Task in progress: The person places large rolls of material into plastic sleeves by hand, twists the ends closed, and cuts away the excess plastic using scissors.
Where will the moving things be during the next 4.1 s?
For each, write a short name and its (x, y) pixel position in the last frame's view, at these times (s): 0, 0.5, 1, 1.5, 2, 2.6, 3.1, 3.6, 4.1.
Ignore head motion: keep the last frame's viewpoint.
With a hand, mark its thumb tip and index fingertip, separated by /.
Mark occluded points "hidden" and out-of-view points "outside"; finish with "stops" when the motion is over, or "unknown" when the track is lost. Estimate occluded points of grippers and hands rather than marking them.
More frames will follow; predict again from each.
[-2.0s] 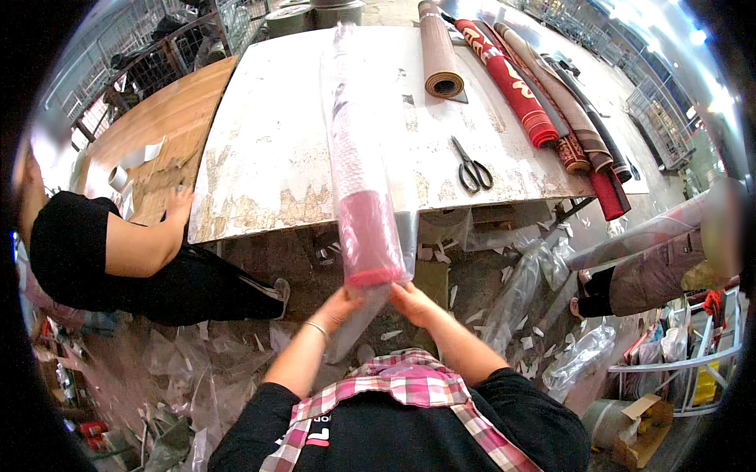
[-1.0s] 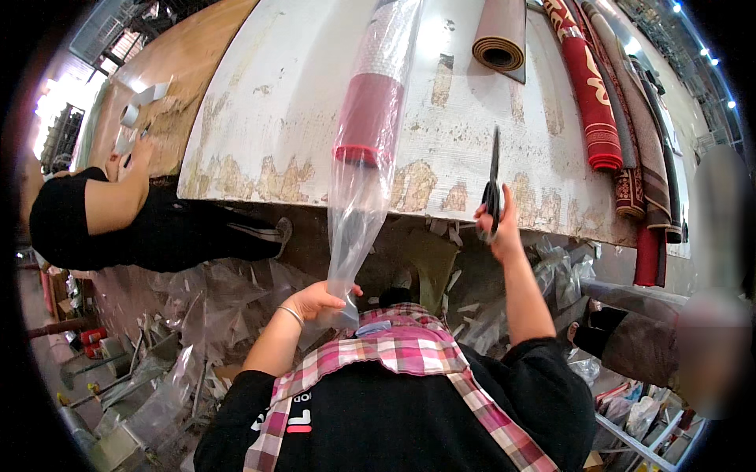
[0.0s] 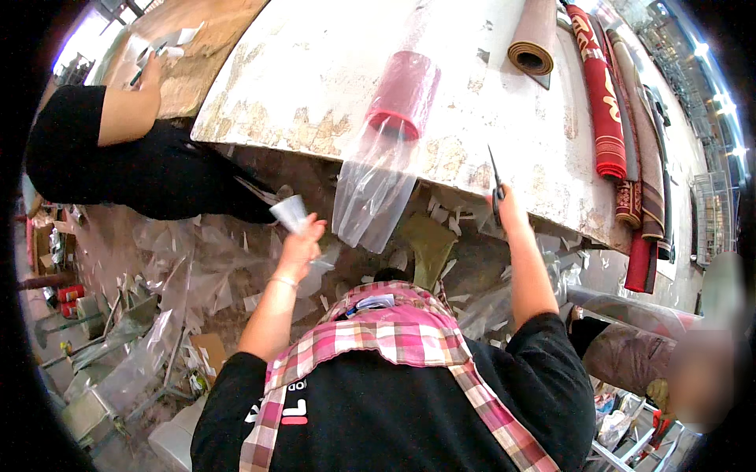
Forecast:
red rolled mat in clear plastic sleeve: (413, 47) (425, 54) (428, 112) (415, 106) (406, 111) (404, 109) (412, 105) stops
black scissors: (497, 189) (511, 160) stops
clear plastic offcut: (295, 222) (358, 269) hidden hidden hidden hidden hidden hidden hidden
left hand: (318, 226)/(321, 224) (384, 252)/(378, 258) (404, 302)/(403, 301) (385, 288)/(387, 284) (347, 294)/(354, 293) (362, 288)/(370, 292) (382, 288)/(383, 287) (367, 288)/(367, 276) (374, 287)/(376, 294)
right hand: (490, 196)/(498, 190) (379, 202)/(373, 202) (426, 281)/(427, 279) (395, 291)/(397, 275) (353, 295)/(351, 295) (365, 304)/(372, 297) (385, 292)/(386, 286) (367, 299)/(381, 292) (385, 291)/(389, 293)

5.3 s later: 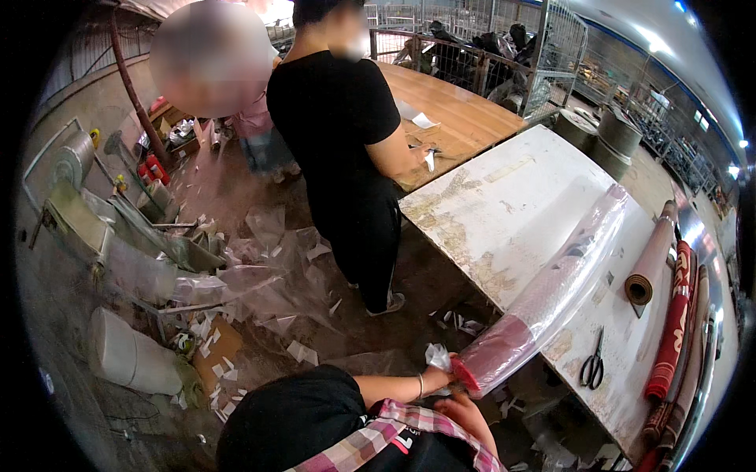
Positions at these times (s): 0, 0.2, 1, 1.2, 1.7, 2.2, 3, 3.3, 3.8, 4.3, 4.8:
red rolled mat in clear plastic sleeve: (562, 289) (554, 279) (502, 209) (502, 181) (489, 154) stops
brown rolled mat with grey backing: (654, 254) (654, 254) (654, 254) (654, 254) (656, 249) (617, 257) (558, 288) stops
clear plastic offcut: hidden hidden hidden (392, 304) (445, 324) (436, 337) (516, 388) (536, 422) (495, 433) (460, 409) (468, 403)
left hand: (461, 371)/(464, 365) (451, 370)/(452, 367) (350, 305)/(360, 307) (370, 263)/(383, 269) (456, 347)/(450, 353) (447, 363)/(440, 360) (522, 386)/(522, 376) (525, 406)/(527, 398) (477, 410)/(484, 401) (447, 390)/(454, 381) (463, 417)/(453, 416)
right hand: (449, 400)/(445, 397) (515, 390)/(509, 388) (540, 214)/(518, 213) (569, 236)/(563, 232) (636, 277)/(631, 277) (548, 310)/(548, 323) (535, 400)/(520, 401) (565, 443)/(592, 437) (510, 462)/(506, 465) (474, 425)/(474, 425) (443, 416)/(446, 416)

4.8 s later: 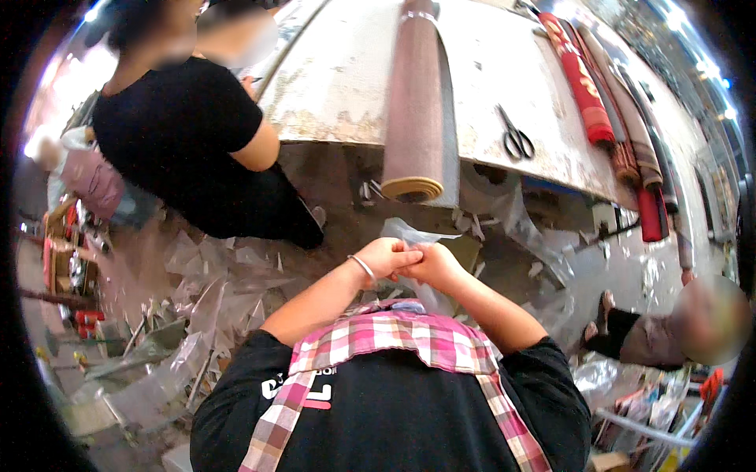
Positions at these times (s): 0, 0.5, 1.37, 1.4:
left hand: (419, 257)/(412, 263) (378, 227)/(371, 238) (370, 260)/(364, 256) (370, 258)/(365, 254)
right hand: (400, 269)/(407, 268) (493, 237)/(502, 246) (452, 256)/(453, 254) (447, 253)/(447, 250)

